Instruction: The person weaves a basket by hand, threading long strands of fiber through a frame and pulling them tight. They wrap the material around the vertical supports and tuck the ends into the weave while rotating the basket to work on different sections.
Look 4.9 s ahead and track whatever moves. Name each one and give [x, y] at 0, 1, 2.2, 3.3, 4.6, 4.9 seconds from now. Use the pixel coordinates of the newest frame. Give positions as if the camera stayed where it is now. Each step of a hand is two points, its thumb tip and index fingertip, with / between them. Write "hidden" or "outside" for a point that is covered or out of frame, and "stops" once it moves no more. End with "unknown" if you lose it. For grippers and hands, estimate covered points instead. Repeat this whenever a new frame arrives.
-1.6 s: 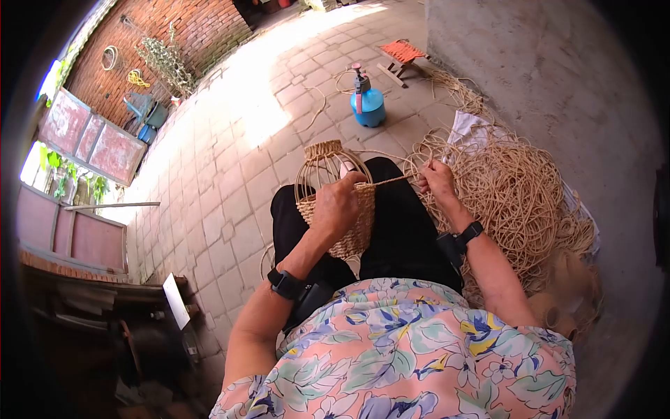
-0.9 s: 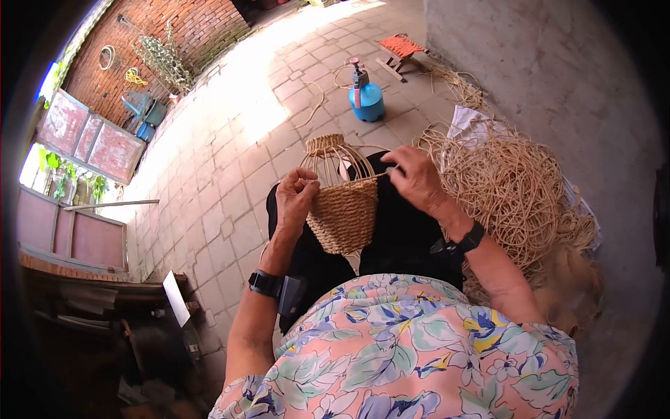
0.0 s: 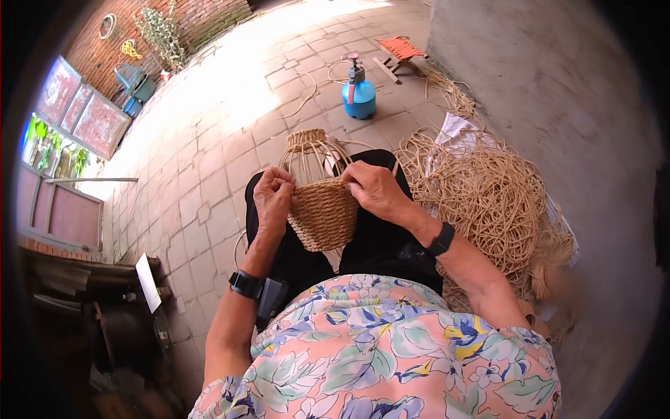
twisted fiber weaving strand: [345, 179] [344, 196] [358, 215] [354, 212] [368, 212] [357, 213]
left hand: [292, 179]/[290, 180] [299, 179]/[294, 181] [317, 184]/[317, 175] [317, 187]/[319, 182] [337, 179]/[344, 168] [312, 178]/[310, 170]
right hand: [351, 190]/[346, 180] [360, 176]/[356, 178] [359, 176]/[363, 179] [358, 175]/[358, 168] [358, 162]/[356, 160] [349, 167]/[349, 158]

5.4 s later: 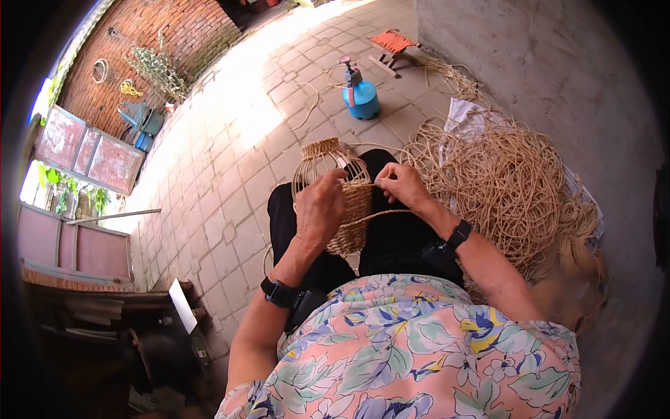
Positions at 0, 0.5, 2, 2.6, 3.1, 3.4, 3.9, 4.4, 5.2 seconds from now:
twisted fiber weaving strand: [372, 215] [372, 215] [344, 184] [346, 187] [359, 188] [362, 193] [364, 196] hidden hidden
left hand: [336, 184]/[338, 174] [345, 187]/[350, 174] [335, 197]/[327, 198] [334, 195]/[325, 197] [343, 199]/[345, 192] [356, 195]/[356, 188] [282, 196]/[285, 192] [303, 183]/[303, 174] [307, 152]/[311, 139]
right hand: [378, 180]/[381, 185] [358, 169]/[363, 159] [344, 172]/[348, 174] [348, 180]/[347, 169] [365, 190]/[369, 190] [366, 190]/[371, 191] [366, 196]/[371, 198] [387, 161]/[389, 164] [392, 162]/[397, 169]

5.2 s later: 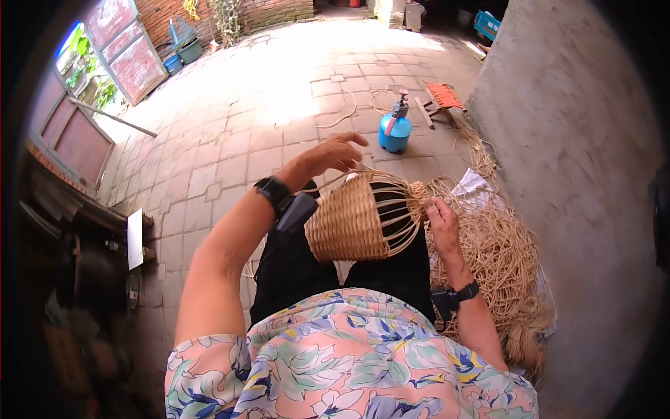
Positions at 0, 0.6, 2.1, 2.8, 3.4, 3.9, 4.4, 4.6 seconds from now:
woven basket: [361, 217] [360, 193] [363, 178] [361, 175] [365, 163] [371, 173] [364, 204] [352, 206]
left hand: [362, 157]/[367, 148] [370, 195]/[366, 169] [380, 142]/[381, 140] [380, 148]/[380, 141] [372, 191]/[373, 176] [373, 200]/[377, 191] [357, 199]/[361, 195] [333, 189]/[340, 189]
right hand: [427, 202]/[425, 209] [420, 207]/[412, 215] [418, 170]/[411, 176] [415, 171]/[406, 176] [410, 200]/[401, 194] [419, 187]/[406, 186] [360, 164]/[365, 161] [402, 181]/[402, 174]

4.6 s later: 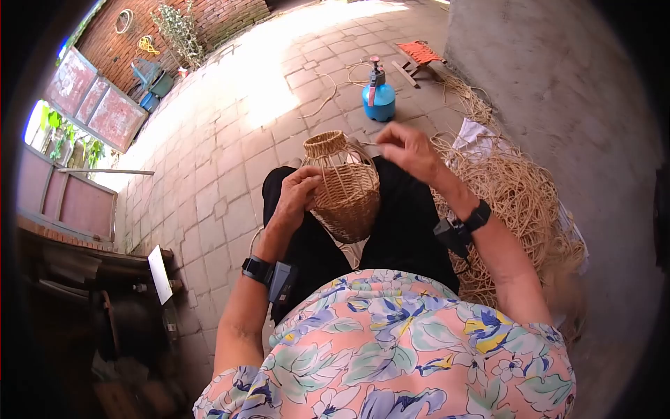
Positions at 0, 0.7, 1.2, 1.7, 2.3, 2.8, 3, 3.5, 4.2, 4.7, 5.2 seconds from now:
woven basket: [341, 188] [337, 194] [338, 195] [347, 192] [350, 183] [350, 182] [353, 181] [355, 182] [347, 181] stops
twisted fiber weaving strand: hidden [398, 188] [412, 182] [398, 164] [395, 206] [395, 219] [398, 219] [395, 205] [389, 223] [394, 215] [398, 201]
left hand: [317, 176]/[325, 174] [308, 167]/[314, 169] [315, 168]/[316, 171] [350, 189]/[356, 177] [346, 207]/[349, 202] [346, 209]/[347, 204] [350, 213]/[351, 206] [348, 203]/[346, 199] [292, 198]/[290, 193] [293, 202]/[289, 198] [352, 210]/[356, 207]
right hand: [381, 150]/[381, 142] [407, 185]/[409, 187] [461, 143]/[463, 139] [393, 167]/[388, 168] [394, 202]/[394, 205] [394, 217]/[392, 219] [393, 220]/[392, 220] [392, 206]/[390, 208] [389, 228]/[389, 227] [391, 221]/[391, 222] [394, 202]/[394, 204]

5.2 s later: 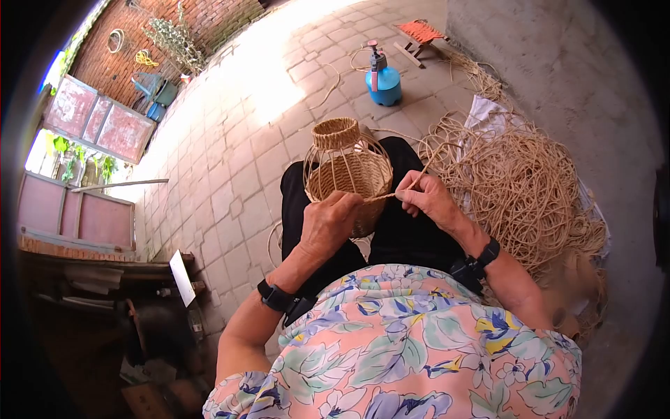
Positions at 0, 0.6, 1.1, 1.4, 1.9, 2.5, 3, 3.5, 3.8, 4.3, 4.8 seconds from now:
twisted fiber weaving strand: [402, 192] [356, 155] [391, 179] [415, 174] [356, 148] [402, 174] [385, 138] [372, 155] [413, 170] [385, 136] [381, 147]
left hand: [354, 205]/[358, 202] [345, 193]/[344, 183] [342, 202]/[344, 194] [368, 189]/[369, 185] [357, 183]/[356, 175] [347, 184]/[352, 174] [372, 177]/[374, 173] [341, 186]/[345, 178] [359, 172]/[364, 167] [343, 182]/[345, 178] [338, 180]/[341, 178]
right hand: [398, 193]/[399, 195] [355, 171]/[356, 165] [395, 179]/[398, 180] [416, 167]/[415, 170] [363, 152]/[363, 146] [401, 175]/[403, 176] [374, 153]/[371, 150] [373, 165]/[370, 156] [407, 166]/[409, 169] [409, 136]/[405, 133] [380, 162]/[370, 156]

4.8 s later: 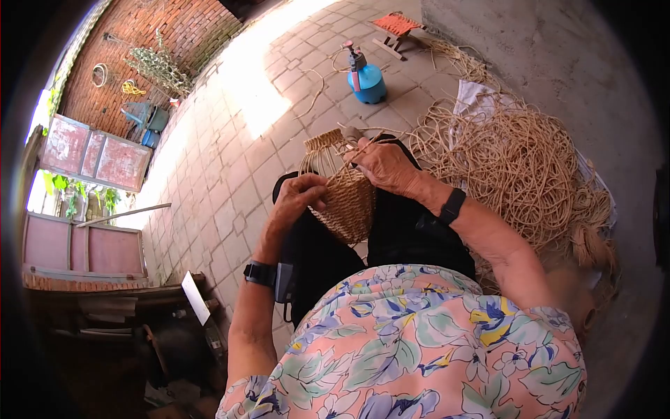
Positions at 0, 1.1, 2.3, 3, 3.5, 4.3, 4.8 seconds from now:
twisted fiber weaving strand: [361, 150] [330, 158] [338, 171] [339, 169] [343, 172] [377, 177] [376, 170]
left hand: [323, 189]/[326, 186] [330, 187]/[332, 184] [335, 188]/[333, 189] [332, 189]/[321, 153] [333, 190]/[318, 152] [347, 191]/[349, 184] [335, 197]/[339, 196]
right hand: [362, 165]/[352, 160] [324, 163]/[321, 164] [336, 177]/[328, 169] [345, 176]/[327, 149] [340, 178]/[331, 149] [383, 182]/[384, 177] [370, 192]/[362, 185]

